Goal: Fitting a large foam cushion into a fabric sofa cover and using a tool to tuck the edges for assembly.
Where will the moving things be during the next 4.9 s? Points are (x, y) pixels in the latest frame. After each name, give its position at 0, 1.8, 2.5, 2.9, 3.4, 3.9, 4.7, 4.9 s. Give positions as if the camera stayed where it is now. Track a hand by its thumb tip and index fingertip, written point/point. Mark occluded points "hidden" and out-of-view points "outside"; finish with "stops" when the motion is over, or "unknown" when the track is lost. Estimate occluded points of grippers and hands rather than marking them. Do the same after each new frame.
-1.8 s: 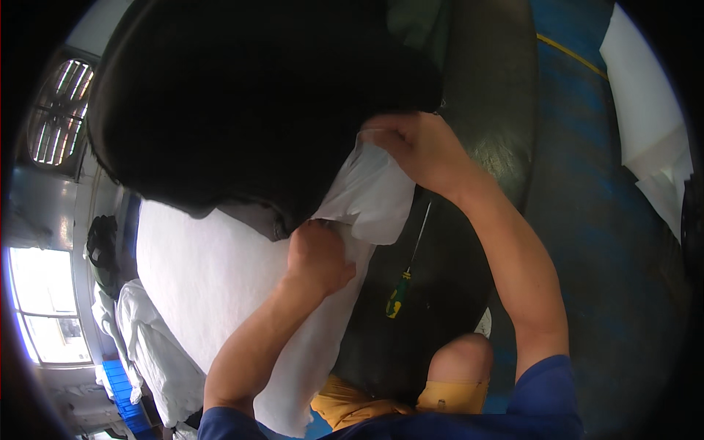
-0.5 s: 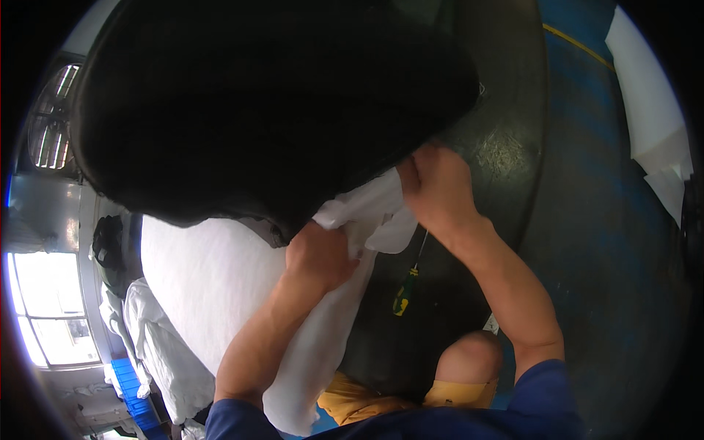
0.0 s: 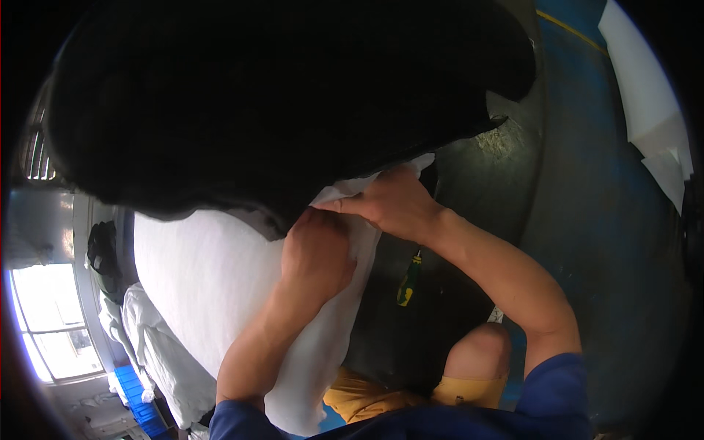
green and black fabric sofa cover: (286, 99) (258, 84) (263, 74) (270, 64) (276, 54) (289, 65) (314, 68) (286, 70)
left hand: (348, 258)/(332, 227) (357, 216)/(358, 195) (366, 231)/(367, 188) (373, 220)/(376, 185) (384, 197)/(381, 166) (370, 236)/(364, 219) (401, 302)/(400, 274) (142, 137)/(81, 109)
right hand: (339, 208)/(328, 195) (286, 230)/(316, 226) (289, 181)/(320, 169) unknown

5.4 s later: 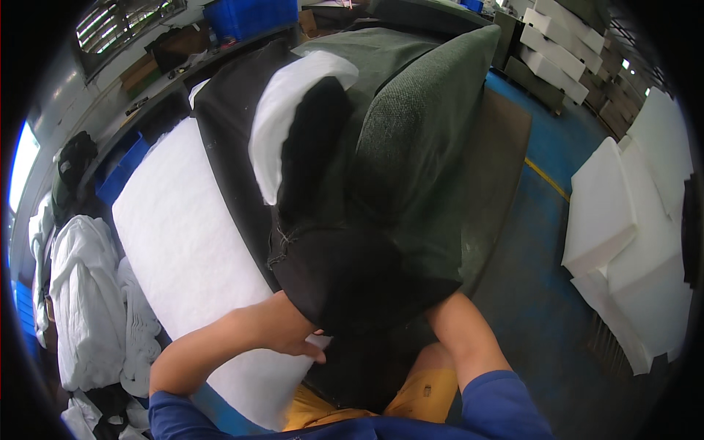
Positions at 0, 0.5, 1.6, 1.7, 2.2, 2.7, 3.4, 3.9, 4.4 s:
green and black fabric sofa cover: (357, 181) (364, 183) (364, 165) (361, 164) (359, 171) (355, 173) (353, 169) (357, 172) (354, 177)
left hand: (333, 343)/(326, 330) (350, 285)/(342, 265) (331, 198)/(332, 187) (334, 194)/(338, 184) (331, 208)/(326, 207) (342, 223)/(332, 208) (351, 232)/(342, 222) (372, 239)/(350, 235) (375, 243)/(366, 232)
right hand: (392, 245)/(394, 233) (393, 246)/(396, 232) (412, 253)/(408, 223) (413, 249)/(406, 228) (401, 251)/(392, 243) (406, 256)/(396, 240) (395, 262)/(381, 230) (394, 250)/(393, 241) (394, 251)/(387, 240)

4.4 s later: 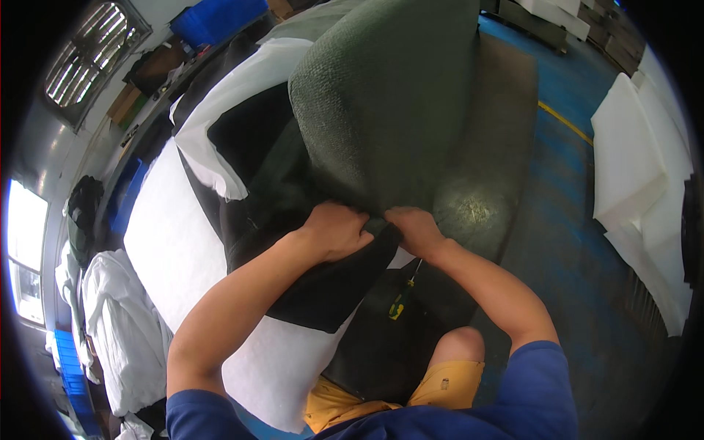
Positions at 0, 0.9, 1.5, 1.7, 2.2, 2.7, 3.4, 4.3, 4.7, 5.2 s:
green and black fabric sofa cover: (336, 159) (344, 157) (351, 128) (347, 126) (361, 131) (351, 147) (351, 135) (366, 126) (357, 130) (364, 144)
green and yellow screwdriver: (409, 285) (409, 285) (409, 285) (409, 285) (409, 285) (409, 285) (409, 285) (409, 285) (404, 276) (471, 269)
left hand: (369, 230)/(360, 218) (320, 312)/(331, 295) (262, 146)/(259, 123) (404, 288)/(415, 275) (381, 221)/(386, 211) (377, 270)/(398, 220) (375, 182)/(389, 154) (408, 238)/(415, 211) (396, 210)/(388, 199) (383, 272)/(397, 250)
right hand: (397, 231)/(387, 221) (457, 248)/(465, 234) (426, 237)/(417, 236) (426, 214)/(416, 207) (429, 224)/(422, 221) (418, 229)/(413, 229) (408, 229)/(398, 222) (432, 202)/(429, 195) (388, 287)/(406, 296) (471, 283)/(468, 285)

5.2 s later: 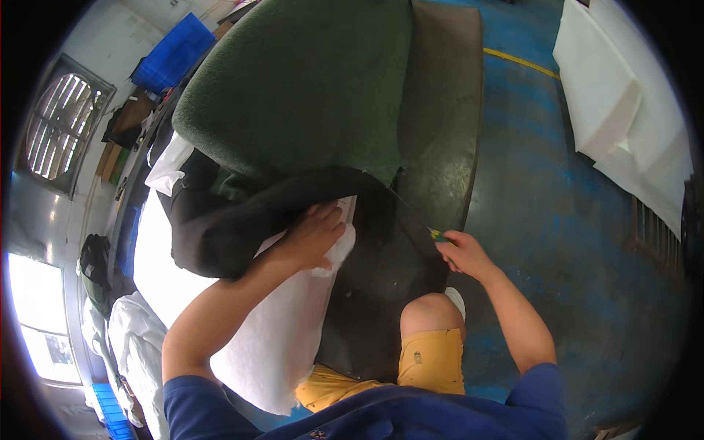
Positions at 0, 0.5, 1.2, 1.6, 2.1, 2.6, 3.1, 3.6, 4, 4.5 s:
green and black fabric sofa cover: (286, 143) (281, 145) (282, 161) (274, 157) (292, 176) (276, 160) (272, 178) stops
green and yellow screwdriver: (432, 232) (429, 262) (435, 252) (421, 249) (433, 235) (413, 235) (403, 280) stops
left hand: (335, 252)/(343, 229) (330, 231)/(331, 219) (357, 258)/(361, 250) (354, 247)/(362, 241) (370, 264)/(372, 256) (333, 279)/(321, 231) (326, 279)/(308, 266) (310, 255)/(300, 220) (310, 216)/(280, 199) (313, 228)/(283, 204)
right hand: (436, 246)/(436, 249) (446, 276)/(444, 266) (449, 267)/(446, 261) (440, 265)/(438, 260) (436, 248)/(440, 242) (361, 222)/(352, 212) (374, 233)/(366, 221) (355, 233)/(348, 220) (368, 230)/(363, 217) (352, 229)/(348, 216)

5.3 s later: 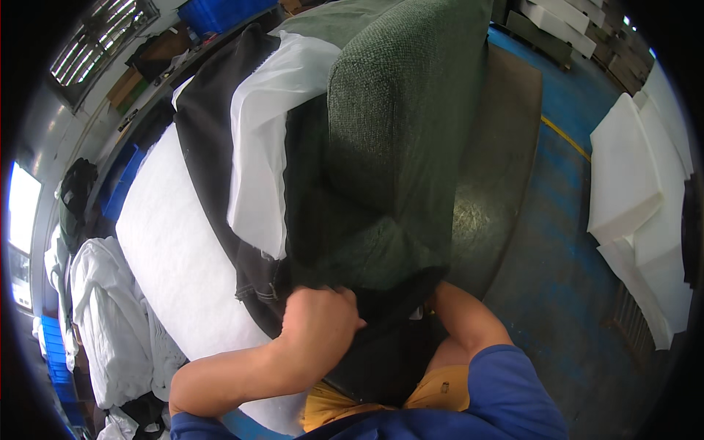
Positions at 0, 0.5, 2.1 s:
green and black fabric sofa cover: (341, 176) (344, 183) (365, 167)
left hand: (359, 326)/(334, 296) (372, 334)/(378, 304) (351, 331)/(357, 308)
right hand: (391, 257)/(391, 241) (389, 260)/(391, 244) (414, 287)/(432, 299)

